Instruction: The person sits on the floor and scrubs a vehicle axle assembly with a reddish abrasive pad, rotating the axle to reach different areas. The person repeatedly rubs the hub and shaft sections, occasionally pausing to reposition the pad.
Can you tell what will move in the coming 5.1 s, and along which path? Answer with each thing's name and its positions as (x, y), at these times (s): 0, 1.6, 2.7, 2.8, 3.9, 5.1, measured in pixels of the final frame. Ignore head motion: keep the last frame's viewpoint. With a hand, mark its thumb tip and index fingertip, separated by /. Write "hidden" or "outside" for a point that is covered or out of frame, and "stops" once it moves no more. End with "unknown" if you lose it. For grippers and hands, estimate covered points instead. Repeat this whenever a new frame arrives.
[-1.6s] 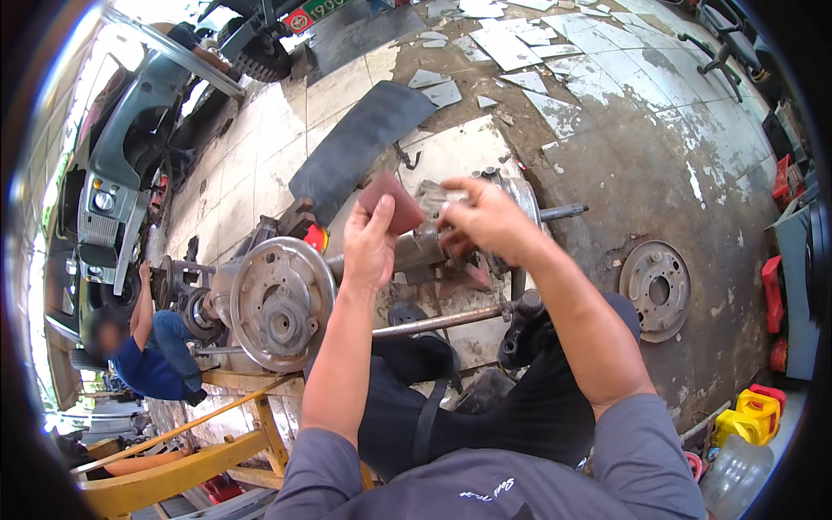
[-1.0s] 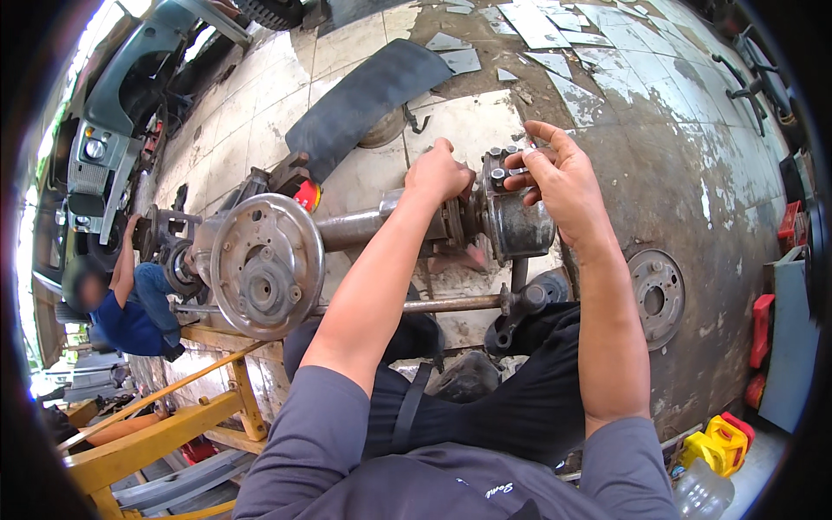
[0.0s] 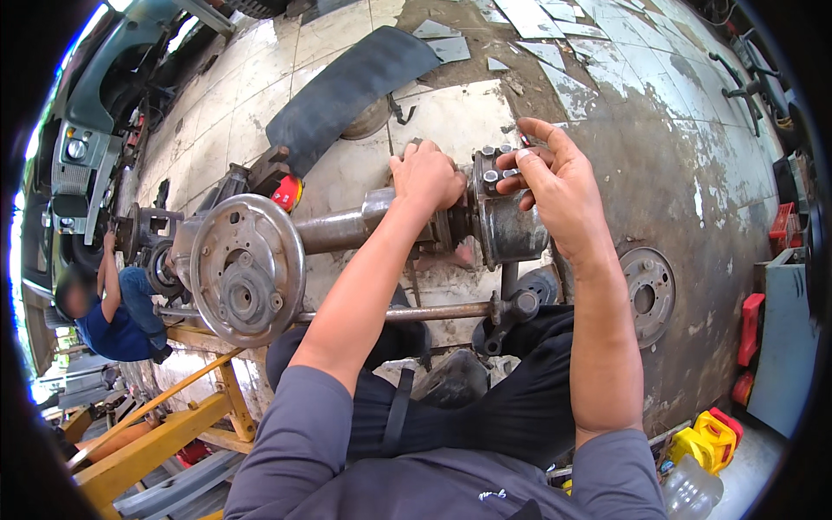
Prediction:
reddish abrasive pad: hidden hidden (388, 225) (389, 221) (477, 187) (479, 196)
metal axle hub knuckle with four bolts: (512, 214) (508, 216) (507, 201) (507, 201) (513, 234) (520, 194)
left hand: (456, 178)/(449, 174) (459, 177)/(451, 175) (373, 217)/(386, 228) (378, 218)/(388, 230) (352, 154)/(352, 168) (355, 158)/(356, 171)
right hand: (521, 153)/(519, 130) (522, 144)/(518, 120) (405, 273)/(394, 211) (402, 271)/(395, 206) (476, 186)/(480, 155) (468, 246)/(488, 187)

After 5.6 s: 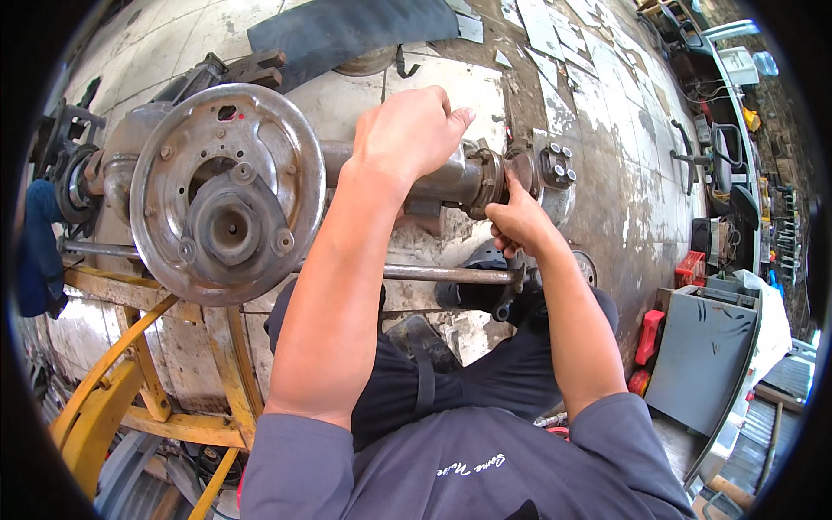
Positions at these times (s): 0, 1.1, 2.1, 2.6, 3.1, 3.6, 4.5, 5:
metal axle hub knuckle with four bolts: (550, 186) (548, 185) (566, 203) (562, 200) (555, 198) stops
left hand: (469, 114)/(436, 116) (456, 135)/(432, 130) (487, 220)/(487, 181) (491, 236)/(481, 164) (483, 246)/(481, 173) (480, 242)/(484, 172) (485, 235)/(484, 170) (478, 225)/(478, 180)
right hand: (493, 212)/(516, 174) (496, 202)/(505, 170) (608, 183)/(597, 143) (611, 181)/(609, 143) (601, 180)/(601, 145) (594, 177)/(598, 141) (587, 176)/(593, 141) (587, 177)/(594, 138)

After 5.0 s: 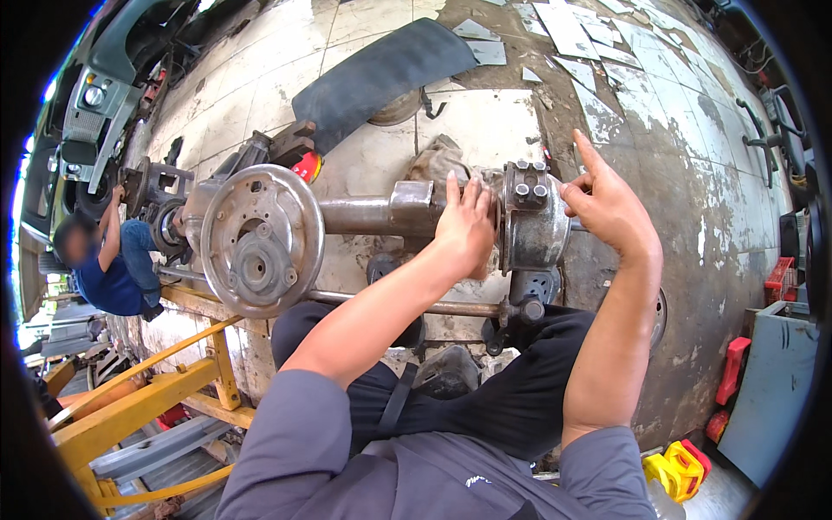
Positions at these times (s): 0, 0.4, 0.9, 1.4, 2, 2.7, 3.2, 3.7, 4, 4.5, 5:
left hand: (482, 257)/(482, 212) (476, 261)/(483, 215) (477, 267)/(485, 212) (484, 245)/(482, 200) (489, 267)/(477, 213) (488, 262)/(477, 200) (479, 270)/(477, 200) (477, 267)/(478, 197) (485, 260)/(478, 200) (480, 264)/(473, 201) (470, 270)/(484, 203)
right hand: (568, 189)/(580, 138) (566, 191)/(577, 138) (566, 190)/(580, 138) (560, 193)/(572, 141) (556, 193)/(573, 136) (558, 192)/(578, 137) (559, 193)/(579, 137) (557, 194)/(576, 132) (554, 196)/(572, 133) stops

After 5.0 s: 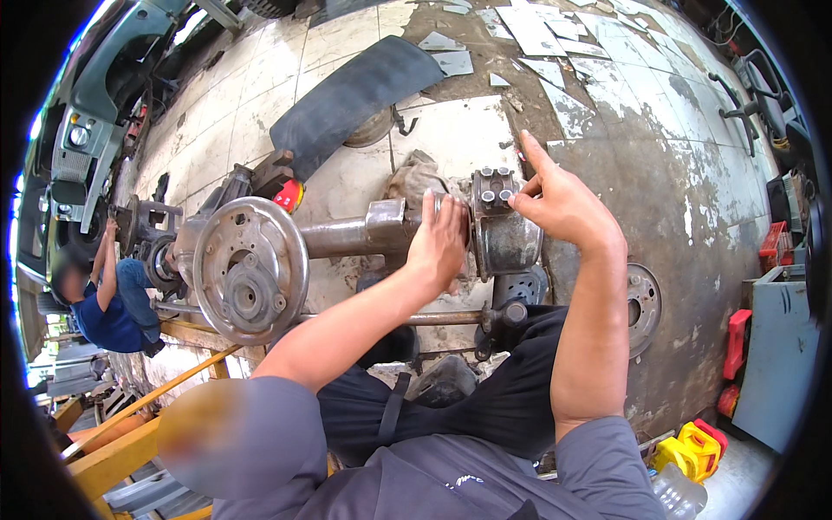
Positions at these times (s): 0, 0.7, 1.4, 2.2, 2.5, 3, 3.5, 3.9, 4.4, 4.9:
reddish abrasive pad: (463, 224) (464, 225) (468, 229) (475, 229) (480, 234) hidden hidden hidden hidden hidden
left hand: (452, 280)/(459, 213) (458, 249)/(459, 213) (462, 258)/(464, 223) (462, 274)/(465, 210) (467, 269)/(472, 208) (472, 254)/(474, 214) (466, 253)/(472, 204) (458, 255)/(466, 203) (462, 248)/(472, 204) (466, 239)/(470, 197)
right hand: (519, 201)/(530, 138) (524, 193)/(539, 130) (522, 195)/(537, 130) (515, 196)/(526, 130) (519, 197)/(531, 133) (528, 195)/(546, 132) (526, 201)/(543, 133) stops

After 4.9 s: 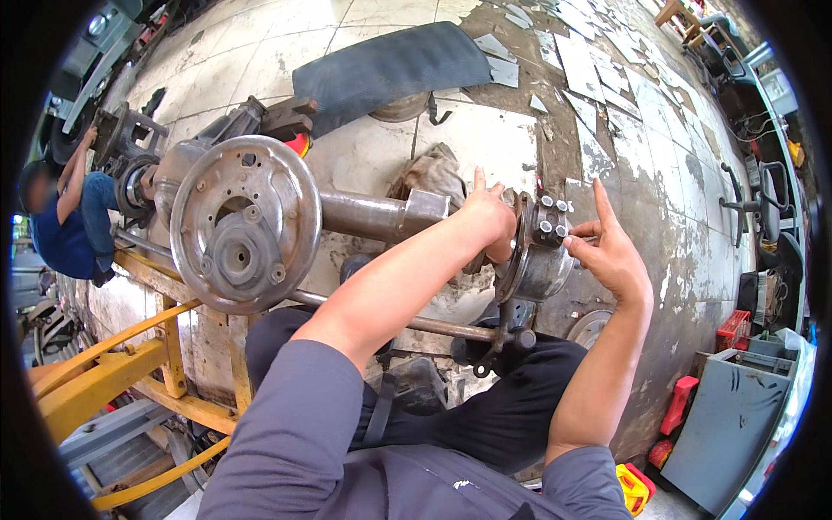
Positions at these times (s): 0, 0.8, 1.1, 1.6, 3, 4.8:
reddish abrasive pad: hidden (446, 195) (484, 213) (498, 208) (520, 199) (509, 217)
metal axle hub knuckle with four bolts: (542, 253) (541, 254) (532, 273) (532, 273) (532, 273) (523, 260)
left hand: (493, 254)/(503, 212) (450, 201)/(444, 211) (470, 206)/(477, 219) (476, 216)/(458, 176) (451, 199)/(444, 164) (451, 211)/(447, 182)
right hand: (571, 242)/(600, 183) (574, 226)/(592, 179) (522, 240)/(529, 186) (524, 234)/(520, 215) (527, 205)/(536, 183) (516, 245)/(521, 233)

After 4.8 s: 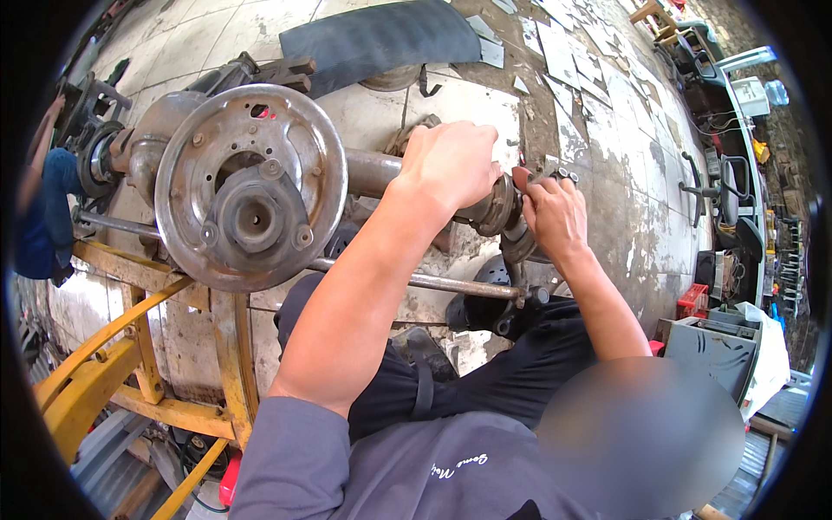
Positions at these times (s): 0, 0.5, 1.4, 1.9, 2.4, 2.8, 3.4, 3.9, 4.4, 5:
reddish abrasive pad: (521, 179) (522, 170) (516, 172) (515, 182) (517, 181) (515, 179) (518, 181) (518, 173) (517, 178) (509, 163)
metal axle hub knuckle with four bolts: (536, 218) (560, 203) (553, 213) stops
left hand: (493, 168)/(483, 142) (477, 163)/(465, 136) (449, 176)/(428, 142) (449, 175)/(427, 134) (441, 178)/(424, 138) (444, 179)/(425, 137) (435, 170)/(410, 135) stops
right hand: (528, 205)/(532, 195) (504, 175)/(501, 193) (502, 175)/(496, 192) (505, 185)/(494, 197) (509, 191)/(496, 195) (507, 189)/(497, 201) (505, 181)/(501, 202) (501, 173)/(502, 195) (501, 184)/(502, 201) (506, 170)/(510, 179)

